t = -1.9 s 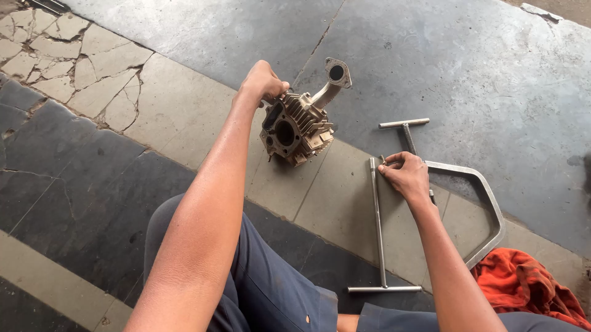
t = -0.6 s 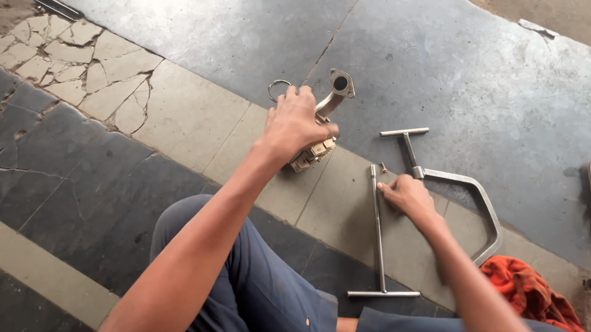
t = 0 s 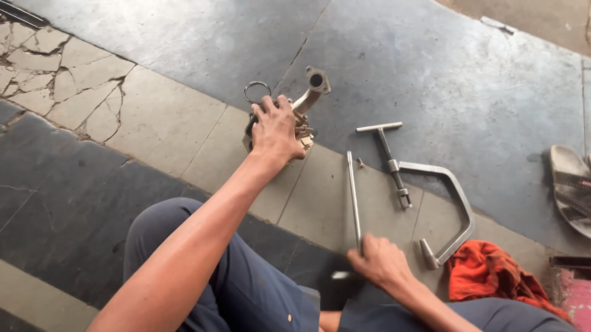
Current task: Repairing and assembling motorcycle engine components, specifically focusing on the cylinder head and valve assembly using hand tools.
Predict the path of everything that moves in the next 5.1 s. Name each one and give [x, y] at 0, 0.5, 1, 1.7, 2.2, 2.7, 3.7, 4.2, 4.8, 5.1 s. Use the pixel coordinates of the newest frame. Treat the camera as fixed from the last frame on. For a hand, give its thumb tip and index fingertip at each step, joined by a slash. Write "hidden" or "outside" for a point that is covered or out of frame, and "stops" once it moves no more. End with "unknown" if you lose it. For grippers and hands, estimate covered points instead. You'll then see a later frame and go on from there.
finned cylinder head with intake pipe: [284, 131] [272, 121] [289, 131] [284, 127] [287, 126] [312, 130] [331, 133] [306, 138] [295, 140] [299, 137]
T-handle socket wrench: [356, 212] [353, 216] [355, 213] [343, 206] [359, 201] [382, 207] [376, 217] [363, 235] [363, 213] [365, 214]
small finned cover with yellowish inner face: [306, 140] [293, 128] [306, 141] [302, 136] [307, 136] [330, 137] [343, 147] [319, 155] [312, 150] [317, 146]
left hand: [301, 155]/[281, 104] [286, 126]/[257, 93] [299, 142]/[278, 101] [302, 142]/[271, 91] [297, 138]/[271, 93] [327, 122]/[307, 106] [349, 98]/[344, 91] [341, 114]/[336, 106] [307, 98]/[298, 93] [309, 95]/[296, 89]
right hand: [352, 252]/[366, 254] [377, 244]/[351, 231] [384, 237]/[353, 229] [358, 234]/[345, 223] [371, 225]/[364, 225] [393, 240]/[389, 235] [388, 253]/[386, 261] [389, 276]/[390, 267] [399, 245]/[376, 246] [398, 247]/[374, 244]

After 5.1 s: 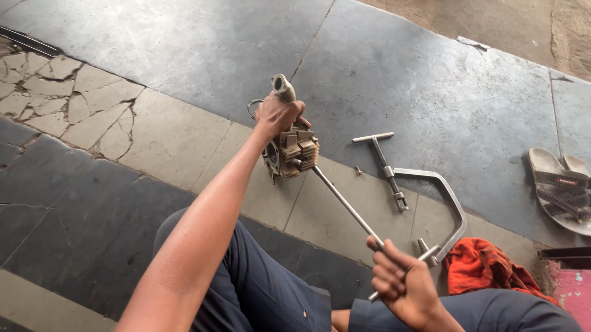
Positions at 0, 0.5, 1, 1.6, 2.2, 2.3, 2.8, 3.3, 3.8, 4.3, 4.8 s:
finned cylinder head with intake pipe: [291, 148] [292, 154] [296, 146] [298, 144] [301, 145] [301, 146] [300, 146] [298, 146] [295, 150] [297, 147] [303, 142]
T-handle socket wrench: [356, 217] [335, 230] [334, 218] [348, 213] [357, 217] [352, 220] [355, 221] [349, 226] [344, 229] [355, 220] [377, 211]
small finned cover with yellowish inner face: [308, 155] [302, 161] [307, 152] [312, 151] [316, 151] [315, 151] [315, 153] [313, 153] [310, 157] [314, 152] [319, 149]
left hand: [299, 108]/[287, 103] [308, 115]/[294, 112] [311, 113]/[304, 113] [311, 110]/[310, 114] [315, 111]/[311, 110] [314, 111]/[314, 115] [314, 111]/[312, 111] [309, 108]/[311, 108] [309, 112]/[307, 108] [310, 110]/[307, 107] [318, 107]/[313, 108]
right hand: [387, 245]/[365, 245] [347, 254]/[342, 271] [336, 247]/[334, 253] [338, 218]/[350, 232] [338, 218]/[354, 233] [340, 207]/[342, 230] [340, 226]/[357, 233] [338, 232]/[348, 243] [342, 232]/[344, 239] [353, 213]/[349, 236] [369, 202]/[374, 202]

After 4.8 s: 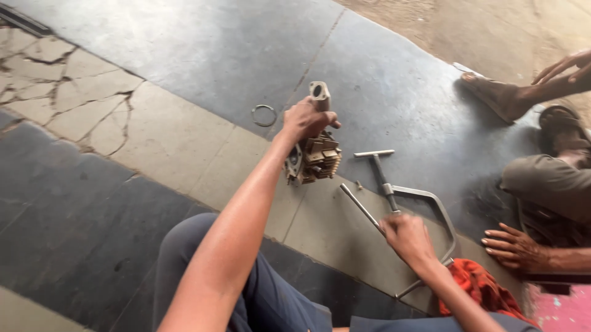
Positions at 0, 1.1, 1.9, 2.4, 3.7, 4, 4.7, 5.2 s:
finned cylinder head with intake pipe: [312, 155] [307, 153] [327, 159] [324, 176] [341, 189] [341, 184] [348, 188] [356, 197]
T-handle socket wrench: [383, 232] [428, 262] stops
small finned cover with yellowish inner face: [330, 163] [376, 175] [382, 183] stops
left hand: [332, 120]/[325, 120] [330, 109]/[325, 116] [334, 135]/[315, 119] [342, 158]/[327, 134] [338, 151]/[322, 160] [335, 137]/[317, 159] [342, 151]/[326, 159] [367, 173]/[354, 177]
right hand: [377, 223]/[381, 222] [383, 188]/[388, 185] outside outside [384, 196]/[380, 191] [378, 201]/[374, 197] [387, 203]/[381, 193] [382, 199]/[378, 188]

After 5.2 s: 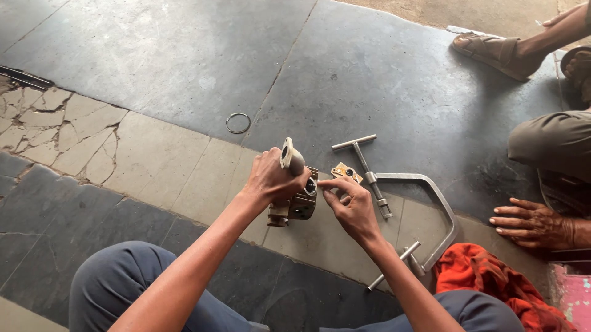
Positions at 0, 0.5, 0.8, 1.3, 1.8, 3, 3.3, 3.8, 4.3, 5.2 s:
finned cylinder head with intake pipe: [294, 196] [302, 204] [309, 204] [296, 208] stops
small finned cover with yellowish inner face: [346, 173] [346, 173] [346, 173] [346, 173] [346, 173] [380, 170] [379, 175] [380, 182] [377, 185] [316, 249]
left hand: [303, 169]/[293, 176] [328, 179]/[312, 184] [339, 209]/[318, 187] [264, 185]/[249, 152] [270, 196]/[255, 171] [348, 204]/[344, 185] [341, 201]/[339, 202] [349, 194]/[350, 185] [354, 194]/[353, 183] [301, 242]/[309, 251]
right hand: [324, 194]/[319, 183] [329, 201]/[328, 193] [340, 205]/[345, 198] [350, 224]/[359, 222] [352, 198]/[361, 180] [388, 188]/[390, 163] [387, 192]/[388, 167] [390, 202]/[386, 178] [394, 205]/[386, 179] [334, 265]/[324, 232]

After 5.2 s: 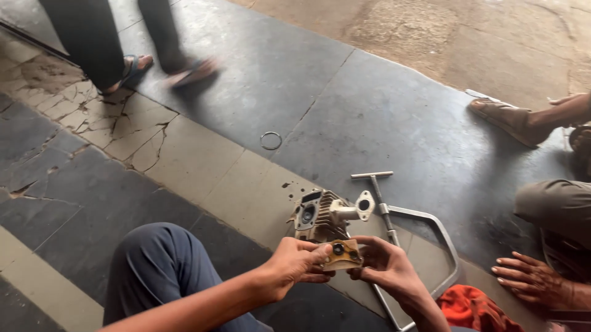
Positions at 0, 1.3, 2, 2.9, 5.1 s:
small finned cover with yellowish inner face: [342, 255] [342, 244] [349, 256] [352, 250] outside
left hand: [330, 244]/[334, 256] [328, 232]/[334, 246] [330, 245]/[333, 251] [330, 244]/[330, 235] outside
right hand: [357, 272]/[349, 241] [364, 260]/[368, 235] [377, 253]/[371, 234] [380, 260]/[377, 244] [372, 266]/[371, 262]

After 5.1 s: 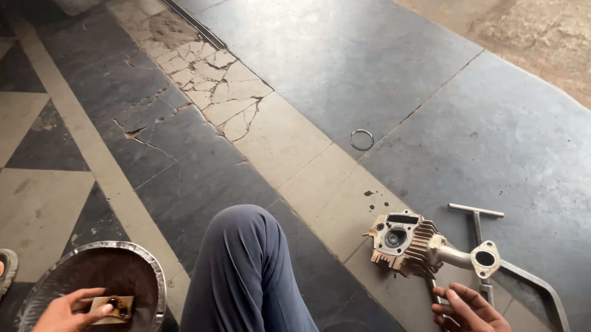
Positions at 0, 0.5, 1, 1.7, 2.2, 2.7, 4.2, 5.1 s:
finned cylinder head with intake pipe: [408, 245] [408, 245] [408, 245] [427, 234] [428, 219] [403, 199] [395, 139] [402, 172]
small finned cover with yellowish inner face: [113, 309] [125, 282] hidden hidden hidden hidden hidden hidden
red-orange cloth rag: outside outside outside outside outside outside [403, 237] [392, 231]
left hand: [114, 304]/[108, 293] outside [302, 221]/[298, 171] [410, 274]/[449, 196] [417, 243]/[443, 188] [411, 202]/[410, 172] [405, 141]/[394, 110] [416, 180]/[405, 142]

